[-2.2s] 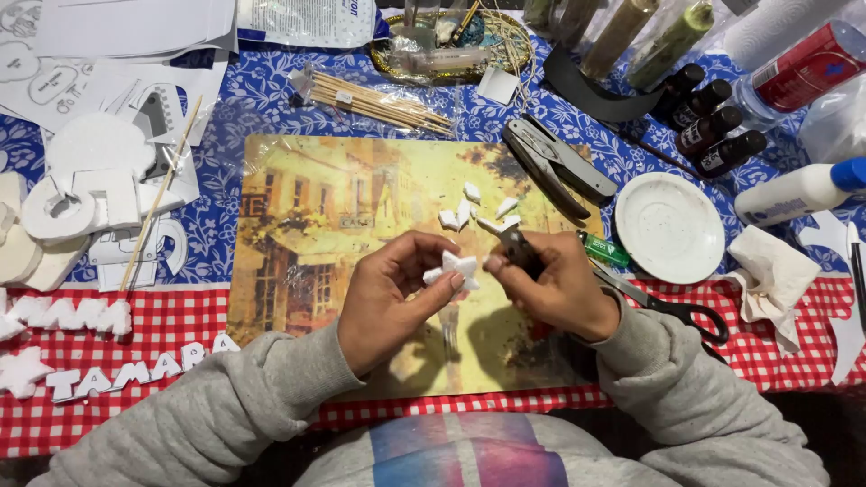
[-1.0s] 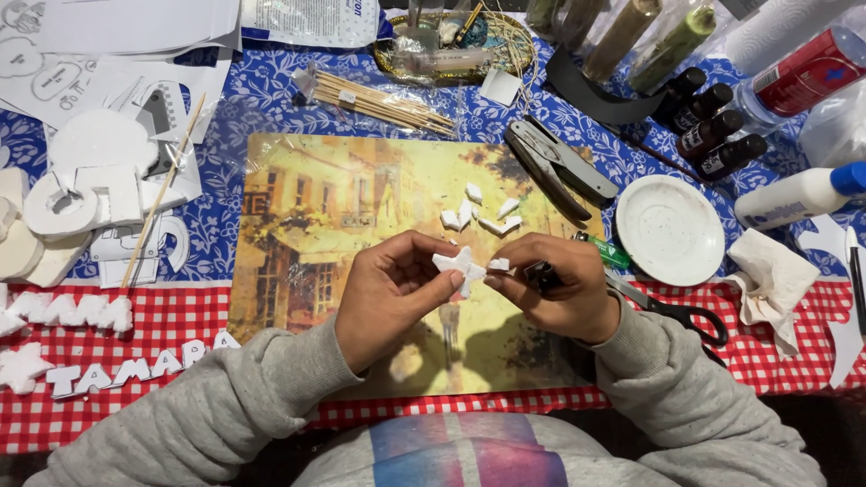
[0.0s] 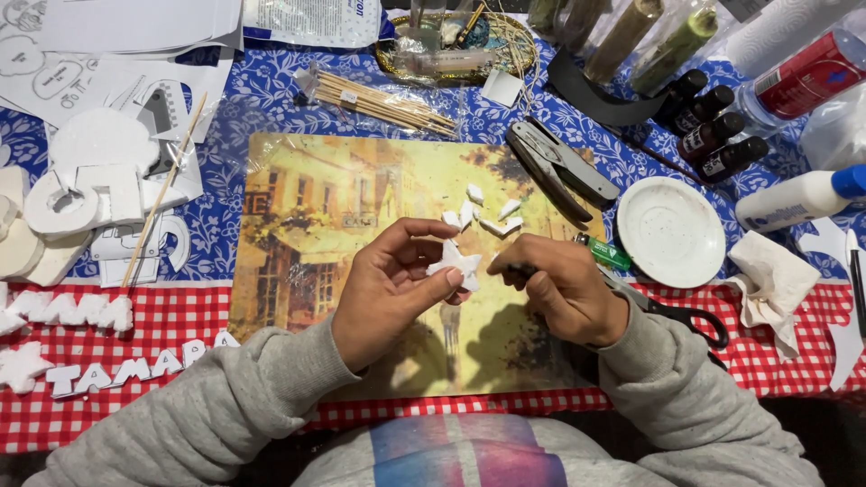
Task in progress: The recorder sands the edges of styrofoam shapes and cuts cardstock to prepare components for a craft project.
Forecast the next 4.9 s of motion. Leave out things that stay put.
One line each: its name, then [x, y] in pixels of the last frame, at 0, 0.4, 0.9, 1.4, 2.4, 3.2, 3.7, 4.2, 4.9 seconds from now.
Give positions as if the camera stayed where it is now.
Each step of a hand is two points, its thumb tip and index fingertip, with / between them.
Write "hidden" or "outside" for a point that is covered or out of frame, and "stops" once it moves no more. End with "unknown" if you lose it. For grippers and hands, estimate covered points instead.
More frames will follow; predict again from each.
white styrofoam star: [455, 266] [465, 276] [470, 284] [470, 284] [473, 285] [476, 293] [476, 290] [476, 289] [455, 259]
red and black utility knife: [521, 275] [511, 294] [503, 303] [500, 300] [500, 289] [502, 288] [498, 288] [495, 289] [534, 255]
left hand: [453, 276]/[456, 233] [455, 282]/[460, 242] [458, 287]/[465, 252] [458, 286]/[464, 252] [459, 289]/[464, 255] [464, 295]/[473, 262] [463, 293]/[472, 261] [461, 291]/[470, 259] [447, 266]/[444, 234]
right hand: [527, 274]/[496, 272] [520, 308]/[494, 287] [513, 319]/[496, 300] [511, 316]/[499, 297] [509, 300]/[499, 285] [512, 283]/[519, 296] [503, 284]/[516, 299] [500, 288]/[518, 302] [503, 255]/[494, 241]

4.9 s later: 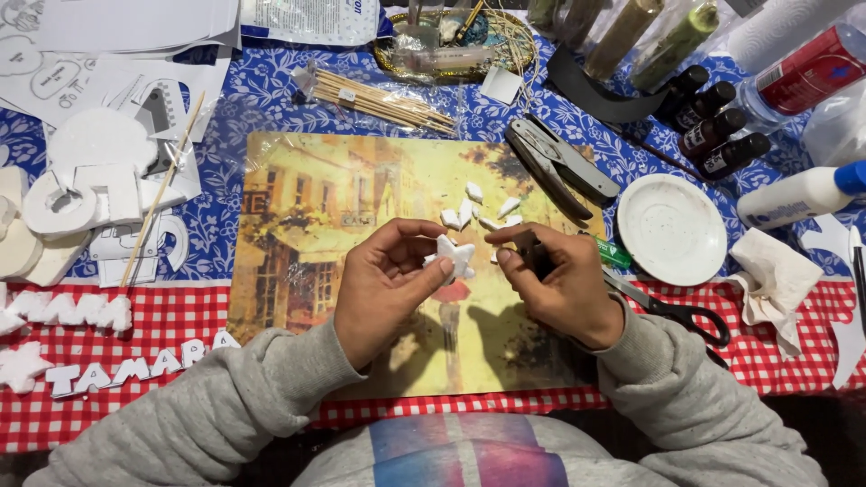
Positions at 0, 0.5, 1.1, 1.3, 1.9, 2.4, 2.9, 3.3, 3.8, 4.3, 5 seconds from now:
white styrofoam star: [453, 258] [462, 270] [459, 270] [473, 273] [474, 281] [472, 272] [473, 267] [469, 261] [470, 263] [458, 257] [461, 264]
red and black utility knife: [533, 254] [532, 269] [533, 276] [544, 272] [547, 272] [549, 268] [548, 274] [545, 270] [548, 267] [532, 253] [533, 273]
left hand: [445, 266]/[442, 234] [454, 276]/[446, 256] [452, 275]/[450, 254] [453, 277]/[462, 261] [445, 285]/[455, 272] [439, 280]/[451, 265] [446, 283]/[452, 262] [447, 282]/[449, 259] [461, 295]/[461, 247] [455, 284]/[447, 243] [460, 289]/[450, 252]
right hand: [502, 254]/[493, 241] [484, 280]/[486, 259] [484, 283]/[482, 262] [495, 276]/[494, 259] [497, 282]/[498, 262] [501, 268]/[498, 251] [513, 252]/[503, 237] [497, 273]/[497, 247] [501, 258]/[498, 250] [493, 250]/[487, 241] [495, 260]/[488, 254]

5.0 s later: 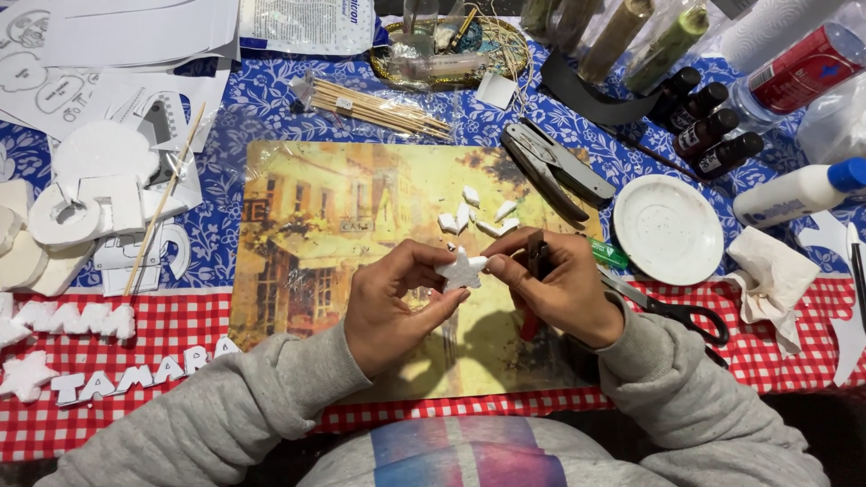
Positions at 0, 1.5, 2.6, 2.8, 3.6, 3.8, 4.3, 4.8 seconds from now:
white styrofoam star: [461, 269] [463, 285] [472, 315] [470, 313] [468, 309] [464, 303] [464, 306] [459, 277]
red and black utility knife: [533, 277] [533, 307] [498, 284] [496, 284] [493, 283] [490, 284] [484, 290] [536, 276]
left hand: [461, 294]/[450, 258] [461, 292]/[477, 268] [464, 300]/[470, 300] [461, 295]/[467, 297] [459, 290]/[464, 289] [453, 285]/[458, 287] [452, 287]/[459, 284] [449, 276]/[449, 265]
right hand: [495, 265]/[488, 259] [512, 251]/[500, 273] [506, 279]/[512, 311] [504, 281]/[513, 312] [498, 280]/[505, 313] [497, 282]/[505, 316] [491, 284]/[490, 315] [498, 278]/[503, 278]

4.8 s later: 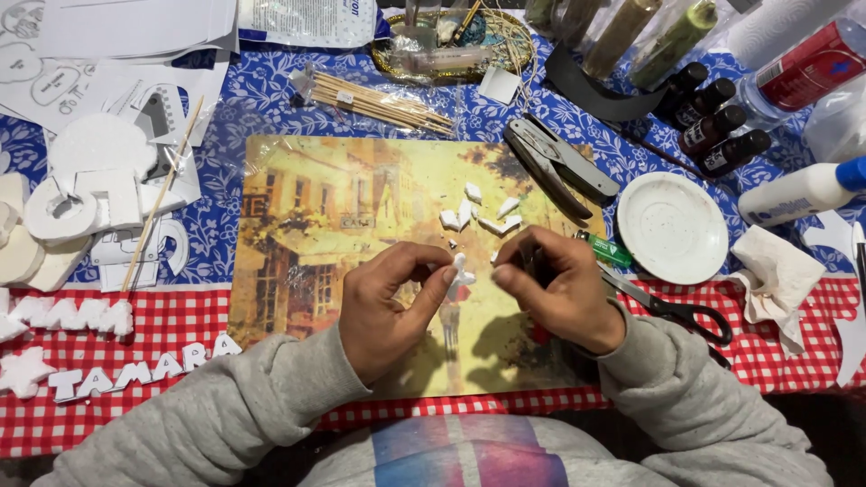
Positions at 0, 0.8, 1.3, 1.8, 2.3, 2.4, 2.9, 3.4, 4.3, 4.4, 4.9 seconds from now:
white styrofoam star: [459, 275] [468, 288] [469, 299] [469, 299] [471, 300] [470, 297] [450, 263] [452, 262] [473, 255] [472, 254] [463, 251]
red and black utility knife: [536, 273] [496, 277] [488, 285] [485, 285] [484, 285] [487, 281] [536, 259] [532, 268] [538, 291] stops
left hand: [449, 273]/[448, 262] [458, 289]/[464, 268] [458, 293]/[466, 278] [458, 290]/[466, 279] [461, 293]/[469, 280] [458, 291]/[466, 278] [446, 277]/[448, 247] [449, 273]/[441, 239] [436, 257]/[441, 245] [453, 275]/[452, 250] [448, 269]/[446, 252]
right hand: [498, 276]/[503, 275] [504, 271]/[512, 297] [496, 282]/[502, 309] [494, 281]/[496, 310] [488, 290]/[498, 312] [490, 285]/[498, 308] [497, 250]/[495, 242] [491, 258]/[486, 250] [500, 257]/[497, 248] [499, 257]/[498, 246] [510, 244]/[499, 244]

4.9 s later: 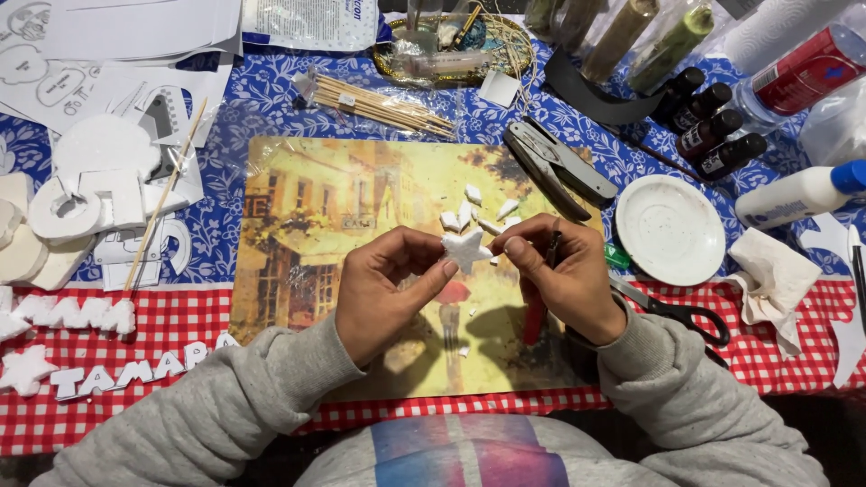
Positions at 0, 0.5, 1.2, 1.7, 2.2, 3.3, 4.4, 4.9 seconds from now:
white styrofoam star: [464, 250] [470, 257] [464, 256] [461, 264] [453, 268] [468, 306] [466, 302] [466, 298]
red and black utility knife: [540, 291] [538, 288] [539, 291] [536, 287] [530, 292] [498, 279] [496, 277] [488, 281]
left hand: [449, 268]/[447, 251] [451, 284]/[449, 262] [443, 275]/[440, 252] [453, 289]/[444, 261] [446, 273]/[438, 259] [461, 299]/[476, 285] [457, 290]/[472, 277] [459, 288]/[474, 276]
right hand: [511, 243]/[501, 244] [500, 262]/[497, 254] [516, 253]/[501, 256] [489, 288]/[491, 275] [496, 269]/[490, 262] [507, 281]/[505, 305] [505, 277]/[503, 303] [498, 280]/[496, 303]

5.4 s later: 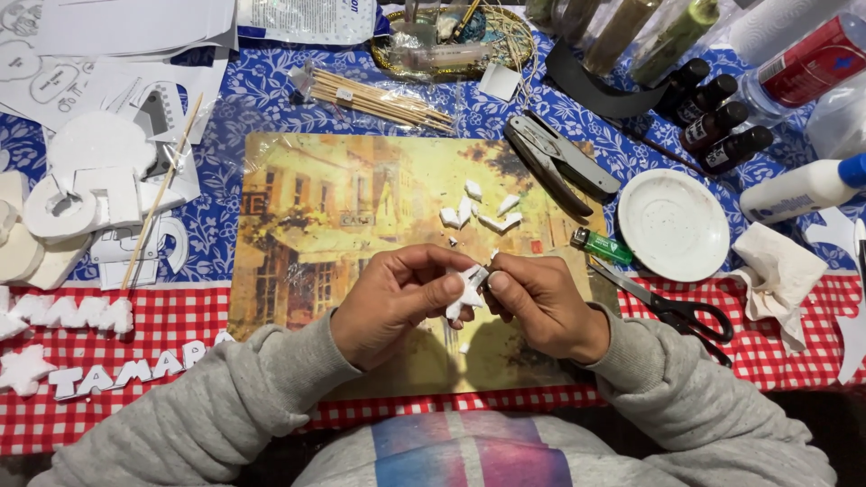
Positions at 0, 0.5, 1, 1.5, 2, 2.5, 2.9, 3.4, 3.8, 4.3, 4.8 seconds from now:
white styrofoam star: [464, 292] [464, 292] [462, 289] [452, 267] [453, 261] [454, 278] [470, 267] [466, 265] [471, 273] [340, 231] [324, 226]
red and black utility knife: [486, 280] [485, 281] [489, 278] [524, 240] [536, 236] [533, 284] [550, 272] [546, 253] [517, 245] [527, 237] [538, 220]
left hand: [454, 284]/[470, 270] [455, 284]/[472, 272] [453, 282]/[469, 269] [456, 284]/[454, 231] [452, 276]/[447, 242] [461, 290]/[465, 269] [463, 301]/[462, 252] [462, 289]/[458, 248] [471, 310]/[456, 263] [346, 249]/[322, 226] [331, 240]/[315, 219]
right hand: [494, 279]/[500, 304] [491, 280]/[497, 306] [497, 275]/[499, 303] [496, 243]/[509, 236] [500, 231]/[518, 247] [483, 289]/[475, 266] [497, 276]/[504, 260] [504, 245]/[523, 256] [495, 256]/[488, 245] [487, 247]/[498, 241] [520, 236]/[525, 230]

